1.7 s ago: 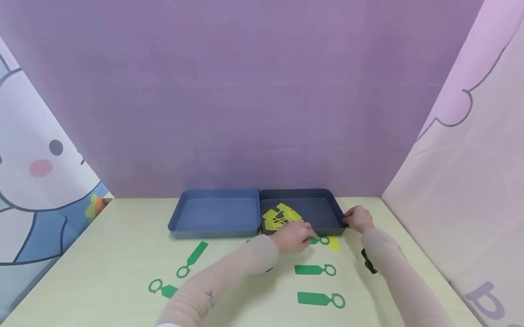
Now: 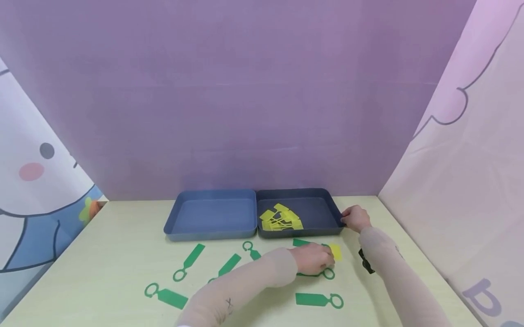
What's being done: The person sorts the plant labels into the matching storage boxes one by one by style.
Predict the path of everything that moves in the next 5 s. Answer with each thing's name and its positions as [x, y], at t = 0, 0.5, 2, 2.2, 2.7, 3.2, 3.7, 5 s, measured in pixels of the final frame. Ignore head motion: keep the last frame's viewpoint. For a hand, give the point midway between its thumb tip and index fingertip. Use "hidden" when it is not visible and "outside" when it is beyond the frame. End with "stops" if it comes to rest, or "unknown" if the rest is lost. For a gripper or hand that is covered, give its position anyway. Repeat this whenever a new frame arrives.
left hand: [329, 268] [314, 262] [332, 276] [332, 277] [332, 278] [334, 277] [318, 254] [316, 257]

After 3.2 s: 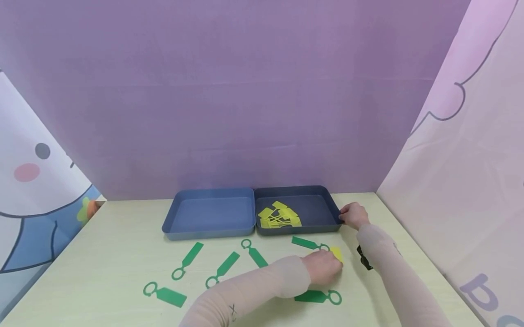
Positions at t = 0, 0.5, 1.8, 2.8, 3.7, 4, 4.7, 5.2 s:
yellow T-shaped plant label: [337, 253] [335, 255] [337, 255] [337, 259] [333, 249] [324, 235] [295, 213] [286, 214]
left hand: [333, 274] [316, 251] [315, 254] [318, 255] [313, 246] [305, 235] [278, 219] [271, 220]

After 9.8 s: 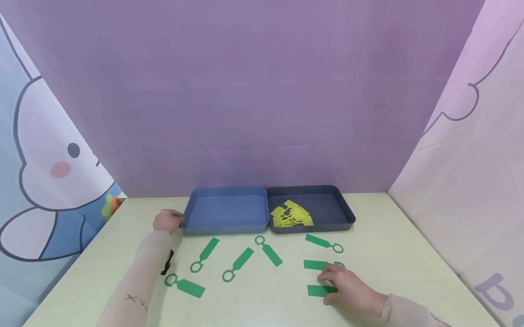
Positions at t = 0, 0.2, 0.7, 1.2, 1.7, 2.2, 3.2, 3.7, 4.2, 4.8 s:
green ring-top plant label: [326, 292] [326, 291] [327, 293] [327, 294] [325, 292] [311, 268] [279, 228] [262, 218] [247, 213] [240, 214]
right hand: [318, 293] [318, 293] [318, 296] [319, 297] [317, 295] [305, 272] [271, 231] [256, 222] [241, 215] [234, 216]

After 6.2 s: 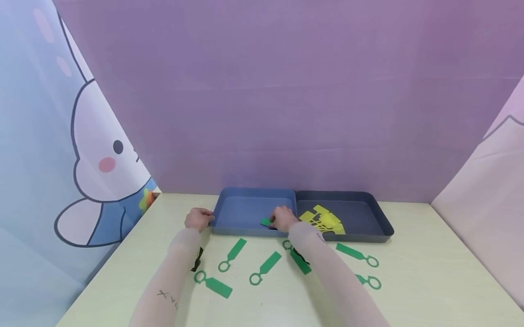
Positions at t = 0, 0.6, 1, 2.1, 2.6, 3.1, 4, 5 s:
right hand: [266, 225] [266, 227] [266, 226] [276, 224] [299, 229] [321, 251] [342, 279] [344, 281]

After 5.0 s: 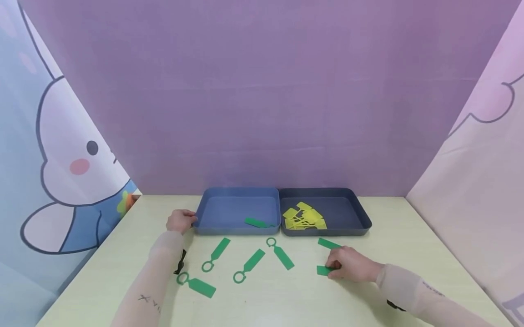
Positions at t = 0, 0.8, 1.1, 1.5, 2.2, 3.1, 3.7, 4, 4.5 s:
green ring-top plant label: [332, 272] [328, 266] [320, 259] [311, 250] [291, 237] [259, 217] [252, 211] [250, 208] [250, 214]
right hand: [325, 275] [321, 269] [312, 261] [303, 251] [284, 238] [256, 218] [248, 213] [247, 211] [247, 216]

